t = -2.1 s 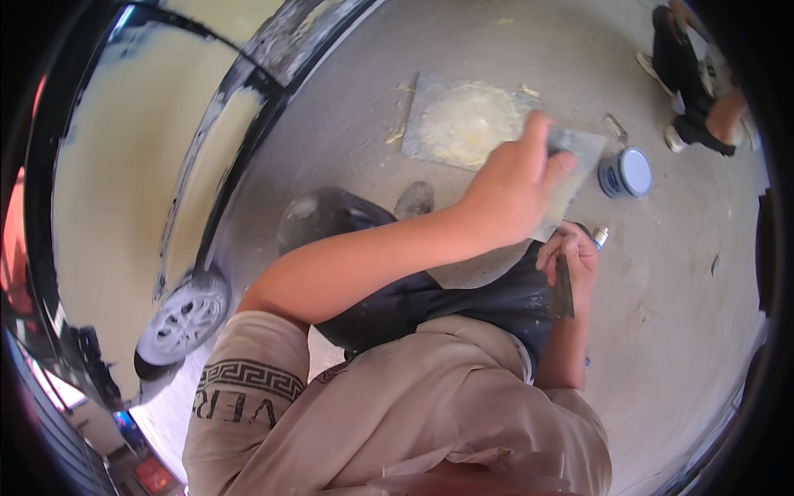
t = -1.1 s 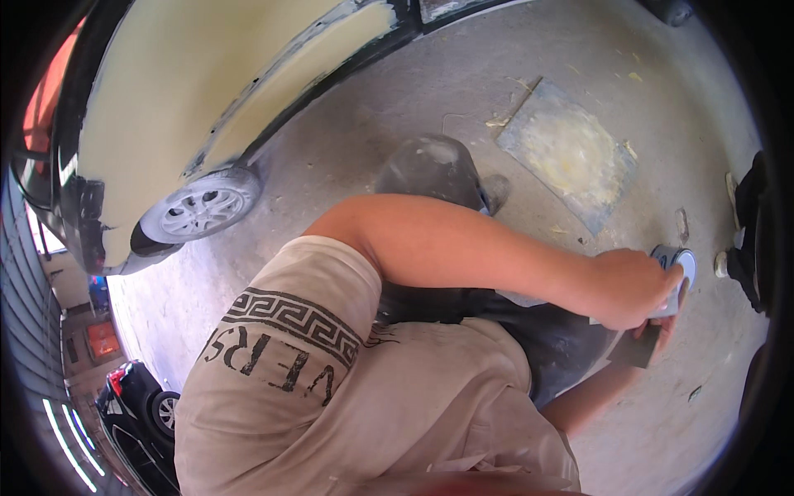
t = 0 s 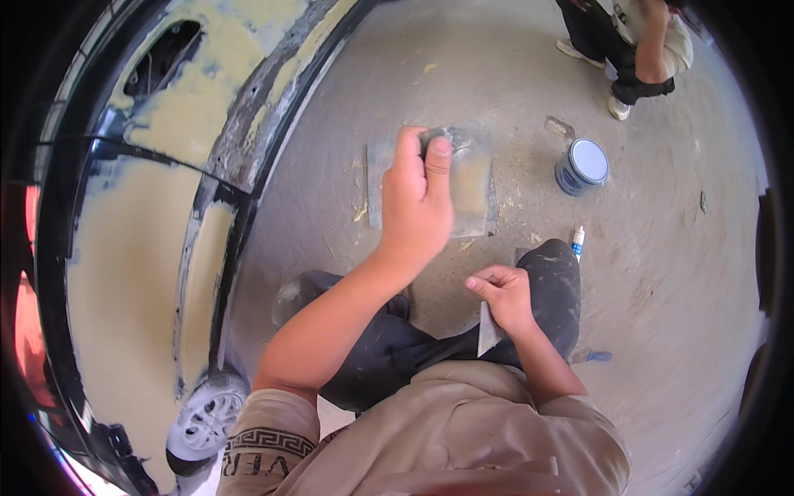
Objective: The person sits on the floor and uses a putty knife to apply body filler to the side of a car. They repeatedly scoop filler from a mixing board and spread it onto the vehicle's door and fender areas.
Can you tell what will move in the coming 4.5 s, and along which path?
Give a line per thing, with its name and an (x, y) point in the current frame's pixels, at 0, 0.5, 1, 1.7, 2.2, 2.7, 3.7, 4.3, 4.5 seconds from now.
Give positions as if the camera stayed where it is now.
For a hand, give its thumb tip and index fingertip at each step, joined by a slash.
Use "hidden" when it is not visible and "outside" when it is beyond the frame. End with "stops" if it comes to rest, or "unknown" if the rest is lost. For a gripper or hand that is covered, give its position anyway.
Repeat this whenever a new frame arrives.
wide metal filler spreader: (462, 180) (505, 247) (487, 198) (456, 219) (466, 213) (467, 152) hidden (400, 159) (406, 159)
small metal filler spreader: (489, 329) (533, 297) (513, 234) (499, 241) (510, 258) (532, 246) (449, 184) (371, 174) (372, 172)
left hand: (454, 146)/(448, 154) (462, 207)/(471, 158) (301, 346)/(303, 312) (358, 393)/(355, 390) (341, 161)/(341, 200) (479, 113)/(480, 133) (477, 174)/(465, 171) (389, 155)/(373, 152) (393, 155)/(379, 152)
right hand: (469, 279)/(470, 277) (530, 237)/(525, 242) (486, 194)/(469, 186) (466, 197)/(453, 203) (494, 192)/(487, 199) (558, 224)/(538, 225) (577, 174)/(597, 144) (574, 171)/(589, 136) (575, 172)/(591, 135)

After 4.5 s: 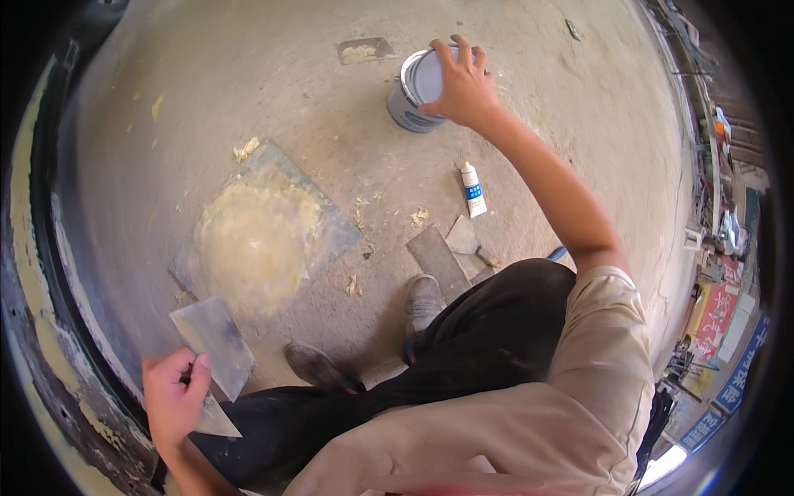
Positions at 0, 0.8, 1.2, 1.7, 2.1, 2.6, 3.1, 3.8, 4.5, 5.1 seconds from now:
wide metal filler spreader: (216, 343) (213, 355) (215, 346) (230, 294) (229, 304) (334, 143) (366, 183) (264, 185) (234, 295) (235, 280)
small metal filler spreader: (216, 419) (226, 435) (225, 425) (209, 420) (198, 417) (184, 412) (237, 366) (251, 361) (237, 357) (234, 349)
round metal can lid: (439, 78) (433, 242) stops
left hand: (202, 360)/(190, 380) (202, 370)/(196, 395) (203, 359)/(197, 388) (211, 305)/(205, 332) (214, 319)/(212, 346) (169, 332)/(182, 353) (225, 324)/(214, 316) (239, 325)/(229, 315) (211, 333)/(215, 329) (207, 322)/(220, 324)
right hand: (428, 111)/(429, 45) (415, 192)/(422, 200) (458, 154)/(444, 171) (533, 263)/(478, 269) (482, 217)/(402, 203) (358, 159)/(349, 149) (366, 176)/(366, 166) (264, 185)/(278, 180) (238, 285)/(242, 276) (229, 269)/(227, 262)

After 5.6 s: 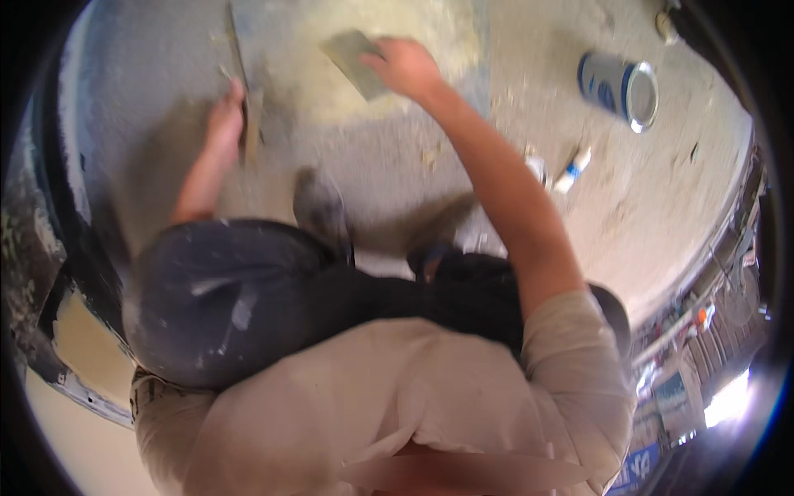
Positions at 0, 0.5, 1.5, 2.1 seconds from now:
wide metal filler spreader: (356, 63) (427, 63) (427, 63) hidden
small metal filler spreader: (252, 134) (317, 90) hidden hidden
left hand: (234, 81)/(252, 98) (196, 44)/(202, 39) (429, 390)/(405, 360) (491, 358)/(419, 332)
right hand: (372, 51)/(384, 51) (483, 83)/(474, 67) (545, 394)/(526, 351) (541, 399)/(535, 372)

